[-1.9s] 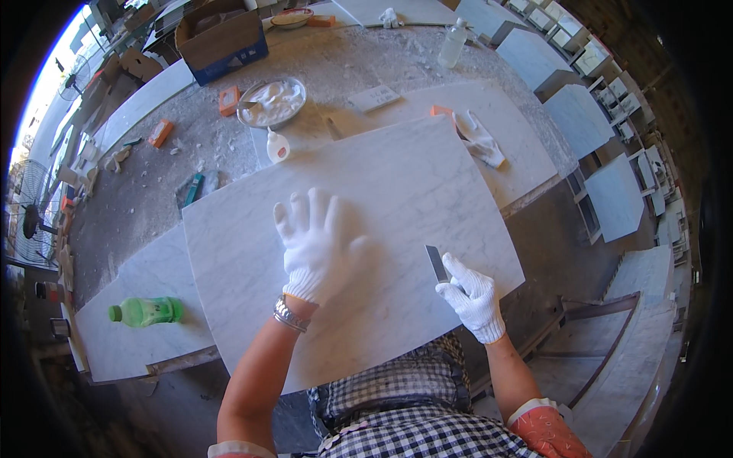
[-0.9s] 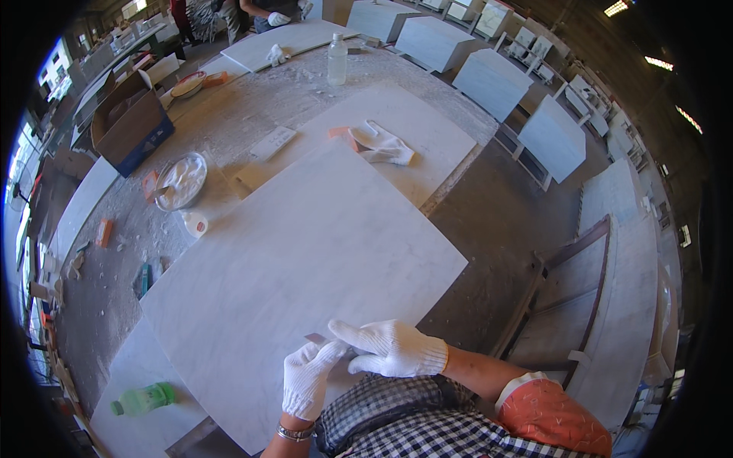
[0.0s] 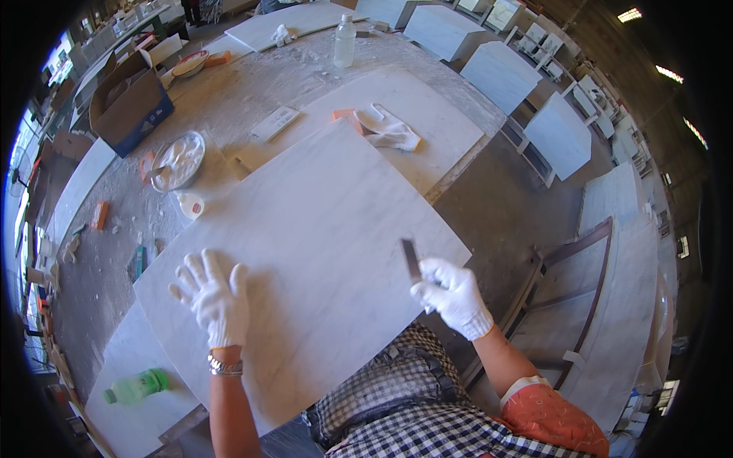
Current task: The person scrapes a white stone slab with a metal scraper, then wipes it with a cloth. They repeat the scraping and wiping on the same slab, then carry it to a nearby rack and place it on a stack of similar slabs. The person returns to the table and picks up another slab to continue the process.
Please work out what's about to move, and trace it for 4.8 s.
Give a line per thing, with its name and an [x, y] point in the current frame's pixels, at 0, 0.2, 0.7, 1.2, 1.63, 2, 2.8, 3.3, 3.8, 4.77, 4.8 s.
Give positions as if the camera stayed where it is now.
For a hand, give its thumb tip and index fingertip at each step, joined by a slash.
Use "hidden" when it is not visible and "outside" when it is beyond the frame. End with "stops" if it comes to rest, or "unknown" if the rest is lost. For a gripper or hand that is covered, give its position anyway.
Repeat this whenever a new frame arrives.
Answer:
metal scraper blade: [411, 260] [427, 227] [310, 260] [304, 255] [304, 255] [356, 222] [381, 250] [335, 292] [246, 184] hidden hidden
left hand: [230, 272]/[204, 255] [400, 340]/[389, 291] [245, 309]/[210, 281] [253, 311]/[213, 282] [255, 309]/[214, 281] [252, 306]/[212, 280] [391, 321]/[388, 294] [328, 291]/[335, 291] [200, 289]/[169, 278] [194, 299]/[164, 287] [193, 301]/[164, 288]
right hand: [413, 288]/[412, 271] [418, 255]/[415, 250] [331, 279]/[321, 255] [323, 267]/[309, 247] [322, 270]/[306, 251] [369, 241]/[362, 216] [402, 273]/[394, 235] [362, 319]/[341, 275] [254, 185]/[262, 181] [389, 144]/[391, 138] [389, 144]/[392, 138]

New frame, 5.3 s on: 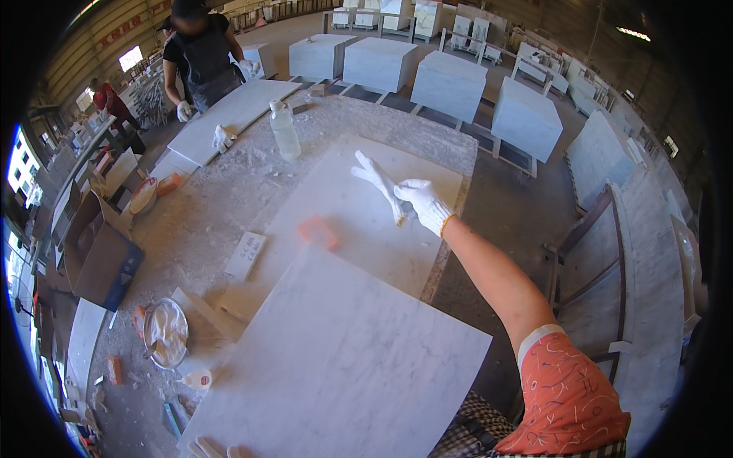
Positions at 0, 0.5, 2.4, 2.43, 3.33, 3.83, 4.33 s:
small whitish cloth: hidden hidden [370, 265] [368, 279] [361, 384] [332, 425] [319, 440]
left hand: [235, 449]/[203, 442] [239, 454]/[205, 444] [271, 434]/[229, 422] [298, 431]/[254, 417] outside outside outside
right hand: [393, 189]/[390, 192] [361, 222]/[363, 215] [385, 275]/[376, 267] [384, 288]/[374, 279] [372, 394]/[360, 385] [349, 431]/[331, 433] [338, 437]/[323, 440]

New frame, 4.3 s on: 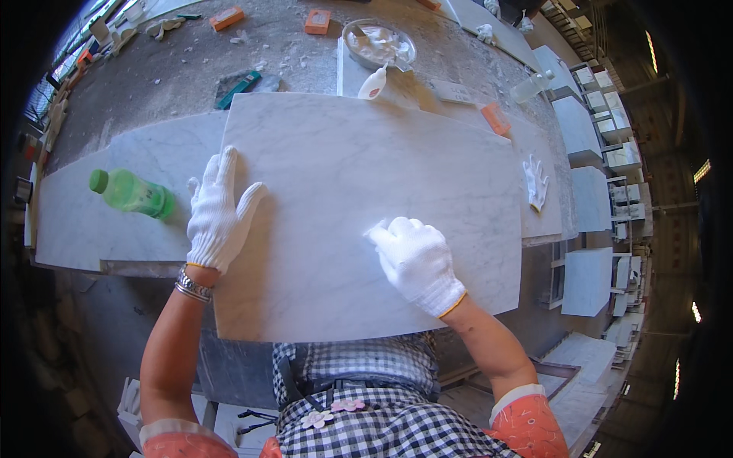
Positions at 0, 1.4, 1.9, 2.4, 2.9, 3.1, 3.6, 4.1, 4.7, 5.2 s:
small whitish cloth: [376, 230] [470, 225] [405, 266] [407, 284] [486, 221] [358, 254] [374, 253] [520, 226] [473, 163] [486, 158]
left hand: [259, 188]/[227, 150] [240, 190]/[217, 154] [233, 189]/[214, 154] [229, 189]/[211, 155] [232, 188]/[213, 153] [233, 188]/[213, 153] [239, 192]/[216, 155] [384, 177]/[378, 133] [370, 281]/[364, 231] [359, 279]/[356, 230]
right hand: [391, 245]/[381, 234] [462, 236]/[459, 227] [414, 270]/[416, 263] [411, 292]/[416, 283] [474, 233]/[473, 234] [375, 252]/[374, 250] [386, 262]/[381, 250] [512, 233]/[513, 225] [471, 168]/[469, 171] [469, 168]/[464, 167]

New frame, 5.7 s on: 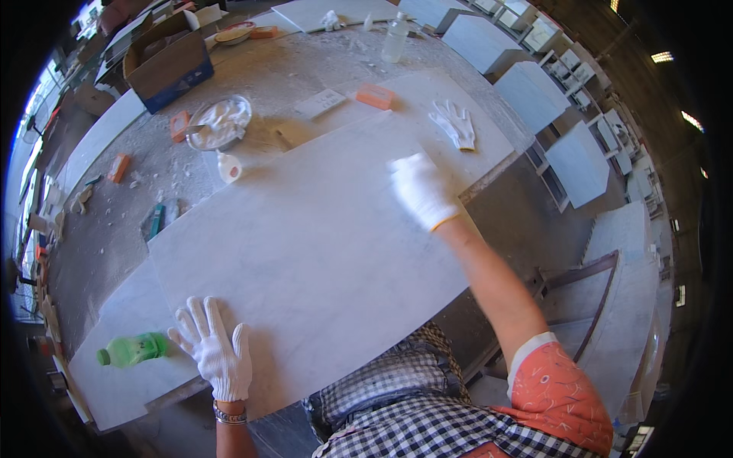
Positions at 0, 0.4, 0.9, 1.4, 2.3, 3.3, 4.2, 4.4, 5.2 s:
small whitish cloth: [396, 167] [362, 312] [425, 278] [312, 367] [425, 117] stops
left hand: [238, 327]/[207, 301] [223, 326]/[197, 299] [222, 327]/[197, 301] [226, 338]/[191, 317] [214, 331]/[180, 310] [177, 225]/[154, 216] [369, 347]/[337, 312] [256, 375]/[224, 360] [326, 337]/[290, 303]
right hand: [394, 178]/[394, 182] [379, 323]/[379, 319] [434, 284]/[430, 279] [333, 360]/[327, 354] [431, 141]/[435, 125] [252, 411]/[213, 374] [380, 272]/[389, 227] [437, 236]/[453, 203] [446, 224]/[465, 197]

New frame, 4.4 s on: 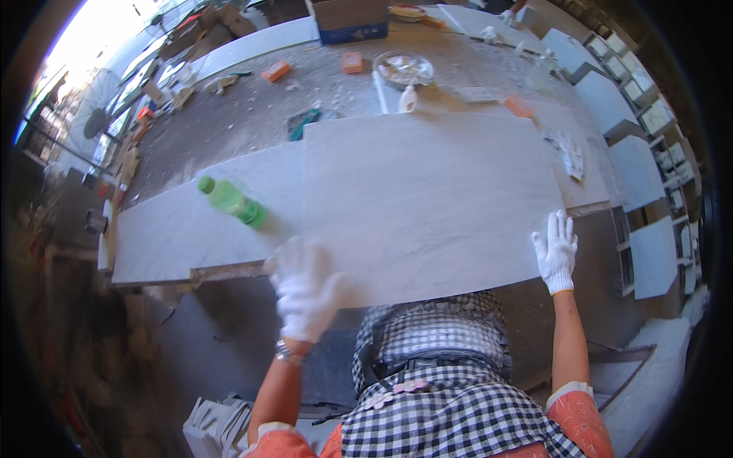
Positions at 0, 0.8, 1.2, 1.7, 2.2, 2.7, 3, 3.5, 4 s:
white marble slab: [426, 204] [426, 204] [426, 204] [426, 204] [426, 204] [466, 195] [450, 222] [436, 223] [425, 218]
left hand: [339, 280]/[319, 252] [429, 264]/[416, 220] [383, 252]/[371, 212] [309, 244]/[278, 226] [262, 275]/[250, 264] [346, 210]/[325, 204] [294, 282]/[290, 294] [284, 326]/[307, 312] [296, 308]/[314, 286]
right hand: [534, 235]/[553, 215] [543, 229]/[563, 215] [542, 235]/[563, 217] [535, 205]/[553, 192] [495, 159]/[509, 152] [509, 234]/[514, 232] [540, 255]/[541, 257] [535, 262]/[535, 260] [526, 256]/[528, 261]

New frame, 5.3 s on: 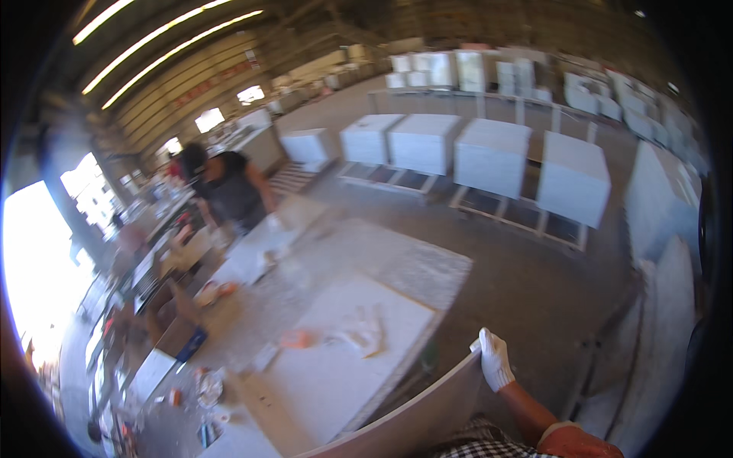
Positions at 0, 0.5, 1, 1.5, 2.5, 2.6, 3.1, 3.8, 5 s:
white marble slab: [407, 421] [527, 387] [541, 298] [561, 240] [584, 192] [582, 204] [579, 228] [569, 220] [568, 217]
left hand: outside [352, 375]/[344, 377] [432, 296]/[422, 300] [467, 240]/[457, 244] [525, 182]/[523, 185] [532, 188]/[524, 194] [539, 209]/[533, 214] [535, 209]/[536, 215] [544, 215]/[541, 215]
right hand: [483, 329]/[474, 350] [622, 330]/[603, 339] [642, 284]/[627, 289] [639, 241]/[626, 245] [644, 210]/[638, 215] [642, 226]/[637, 232] [628, 250]/[631, 260] [616, 243]/[620, 252] [609, 235]/[609, 240]

